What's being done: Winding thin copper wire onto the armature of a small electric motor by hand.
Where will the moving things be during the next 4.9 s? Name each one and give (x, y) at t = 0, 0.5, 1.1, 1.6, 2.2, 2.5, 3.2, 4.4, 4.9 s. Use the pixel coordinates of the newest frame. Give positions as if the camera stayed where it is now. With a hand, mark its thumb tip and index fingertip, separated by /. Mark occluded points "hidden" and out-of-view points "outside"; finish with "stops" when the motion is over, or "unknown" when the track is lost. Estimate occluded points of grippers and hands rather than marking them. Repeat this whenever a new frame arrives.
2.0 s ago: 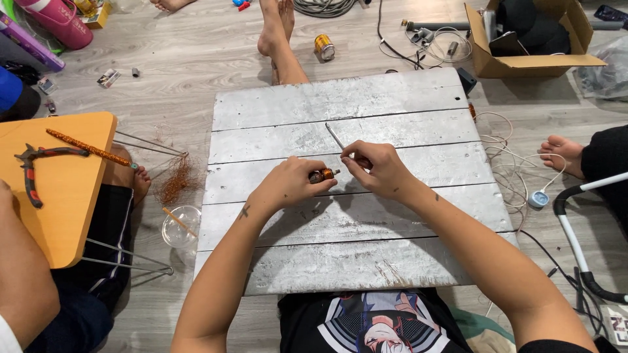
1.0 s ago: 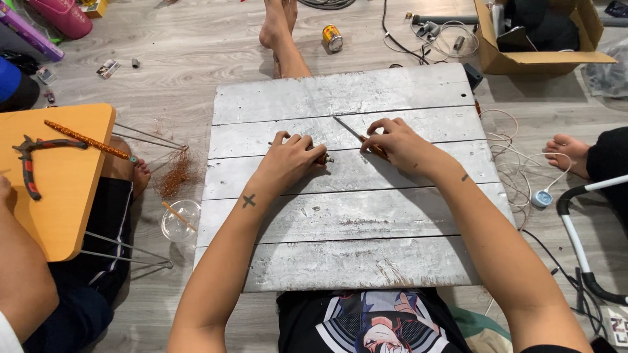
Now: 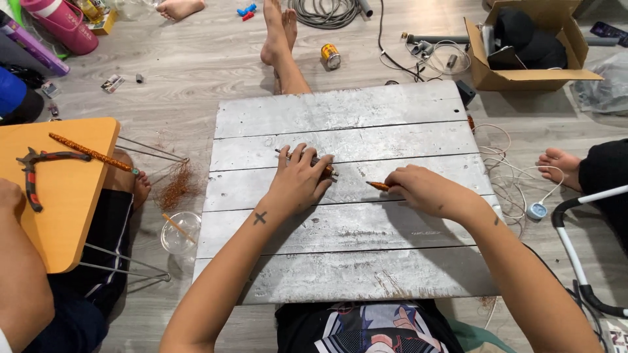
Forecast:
small motor armature with copper windings: (312, 167) (294, 163) stops
thin metal rod wound with copper wire: (396, 190) (376, 199) (362, 172) (390, 122) (344, 138) (331, 166) (318, 170) (318, 172) (303, 151)
left hand: (332, 179)/(330, 158) (341, 183)/(345, 174) (374, 159)/(369, 156) (405, 108)/(404, 101) (364, 133)/(358, 133) (355, 162)/(348, 160) (340, 166)/(343, 156) (336, 163)/(345, 152) (314, 146)/(319, 133)
right hand: (391, 187)/(393, 191) (374, 192)/(365, 196) (369, 163)/(370, 162) (403, 114)/(397, 110) (391, 157)/(395, 138) (372, 162)/(382, 126) (359, 175)/(346, 160) (362, 163)/(348, 158) (350, 175)/(341, 181)

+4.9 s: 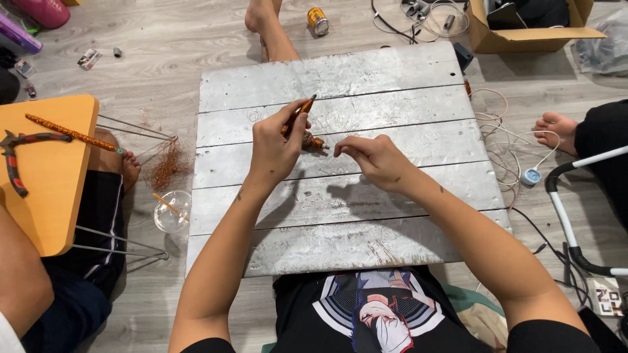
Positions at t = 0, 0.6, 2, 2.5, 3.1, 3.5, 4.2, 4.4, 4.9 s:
thin metal rod wound with copper wire: (293, 121) (304, 142) (319, 164) (308, 148) (311, 169) (309, 155) (309, 153) (304, 156) (308, 160)
left hand: (305, 115)/(309, 101) (327, 130)/(328, 127) (341, 169)/(338, 164) (327, 147)/(322, 144) (333, 167)/(337, 165) (330, 155)/(334, 151) (328, 150)/(327, 150) (327, 157)/(328, 155) (323, 162)/(323, 162)
right hand: (344, 146)/(335, 153) (363, 140)/(354, 122) (358, 152)/(355, 156) (344, 157)/(344, 157) (347, 160)/(344, 158) (347, 159)/(347, 159) (345, 165)/(340, 166) (346, 157)/(343, 157) (340, 170)/(343, 170)

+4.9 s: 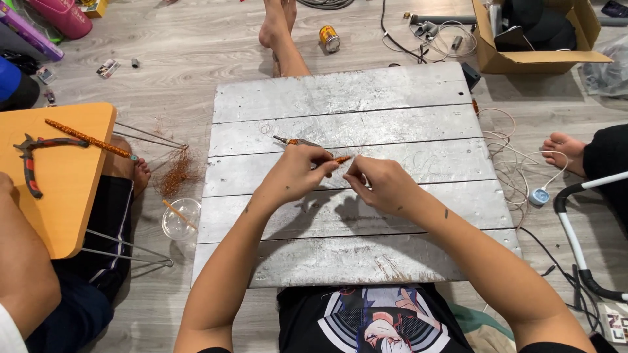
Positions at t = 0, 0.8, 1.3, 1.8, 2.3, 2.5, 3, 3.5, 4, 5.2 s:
thin metal rod wound with copper wire: (318, 166) (320, 170) (323, 192) (316, 176) (316, 168) (317, 160) (320, 184) (320, 165) (319, 158) (298, 140)
left hand: (333, 168)/(333, 168) (338, 169)/(339, 173) (340, 197)/(337, 198) (340, 175)/(341, 177) (333, 166)/(331, 168) (336, 162)/(332, 161) (344, 187)/(346, 189) (339, 166)/(337, 167) (340, 153)/(340, 152) (291, 114)/(306, 123)
right hand: (349, 177)/(352, 176) (354, 170)/(352, 167) (352, 167)/(354, 165) (349, 170)/(350, 171) (350, 177)/(351, 174) (353, 174)/(353, 173) (354, 169)/(351, 168) (355, 168)/(356, 165) (351, 168)/(349, 166) (350, 165)/(344, 147)

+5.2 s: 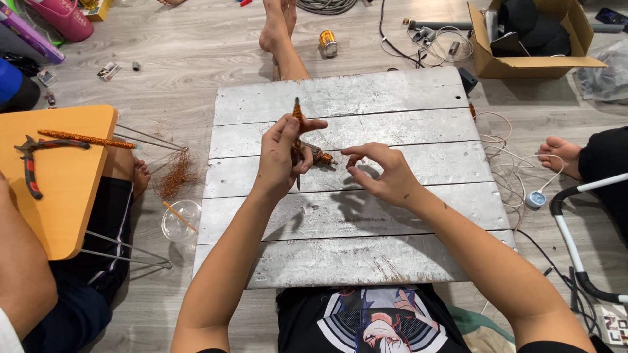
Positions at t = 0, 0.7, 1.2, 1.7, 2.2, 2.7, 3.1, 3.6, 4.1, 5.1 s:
thin metal rod wound with copper wire: (297, 143) (287, 139) (258, 130) (292, 148) (312, 158) (303, 154) (283, 142) (279, 138) (293, 140) (309, 147)
left hand: (290, 117)/(305, 127) (275, 110)/(291, 119) (231, 105)/(249, 106) (280, 115)/(295, 122) (308, 127)/(323, 137) (303, 131)/(318, 141) (280, 116)/(295, 128) (279, 112)/(293, 123) (296, 118)/(309, 129) (313, 129)/(324, 142)
right hand: (348, 168)/(342, 151) (353, 170)/(345, 165) (377, 142)/(360, 131) (340, 172)/(333, 147) (335, 178)/(330, 165) (353, 163)/(341, 163) (374, 154)/(348, 154) (378, 151)/(365, 155) (361, 166)/(360, 166) (367, 153)/(359, 144)

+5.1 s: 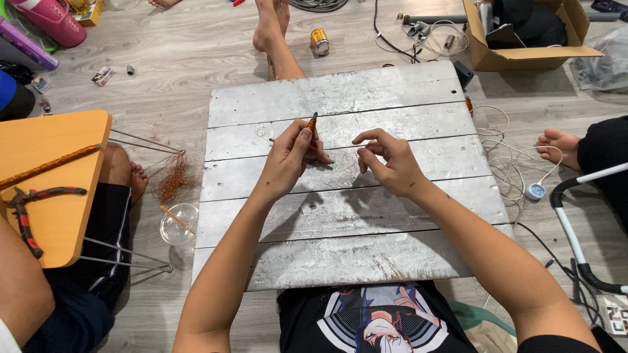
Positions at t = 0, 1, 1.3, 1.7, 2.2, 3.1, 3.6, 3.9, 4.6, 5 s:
thin metal rod wound with copper wire: (303, 145) (230, 122) (181, 114) (167, 115) (117, 125) (308, 131) (331, 148) (332, 154) (333, 173) (329, 161)
left hand: (307, 128)/(319, 140) (204, 102)/(228, 106) (151, 91)/(174, 93) (138, 93)/(158, 96) (74, 111)/(98, 109) (330, 120)/(336, 125) (351, 135)/(355, 140) (356, 148)/(359, 153) (361, 175)/(358, 176) (348, 157)/(350, 160)
right hand: (362, 150)/(354, 142) (419, 104)/(408, 96) (457, 80)/(448, 77) (470, 96)/(459, 94) (493, 109)/(484, 108) (384, 125)/(387, 103) (361, 146)/(361, 144) (367, 153)/(362, 153) (368, 156)/(364, 157) (361, 158)/(360, 157)

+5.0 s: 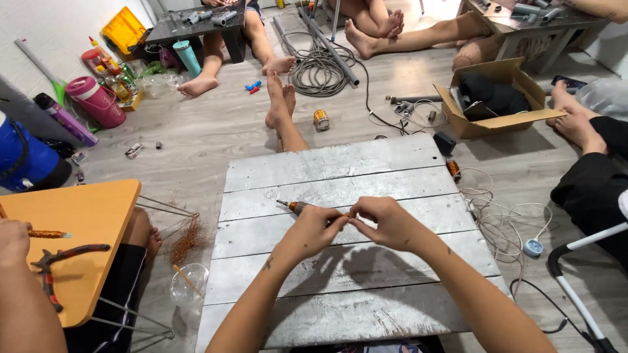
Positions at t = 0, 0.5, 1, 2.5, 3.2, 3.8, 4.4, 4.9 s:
thin metal rod wound with copper wire: (326, 223) (320, 212) (329, 239) (318, 208) (309, 204) stops
left hand: (342, 220)/(345, 222) (336, 211)/(337, 212) (348, 241)/(350, 241) (335, 200)/(336, 202) (305, 182)/(315, 192) stops
right hand: (354, 220)/(352, 219) (354, 220)/(350, 222) (355, 224)/(352, 225) (358, 207)/(349, 204) (357, 209)/(350, 184) (353, 212)/(343, 191) (370, 187)/(360, 187) (372, 193)/(367, 201)

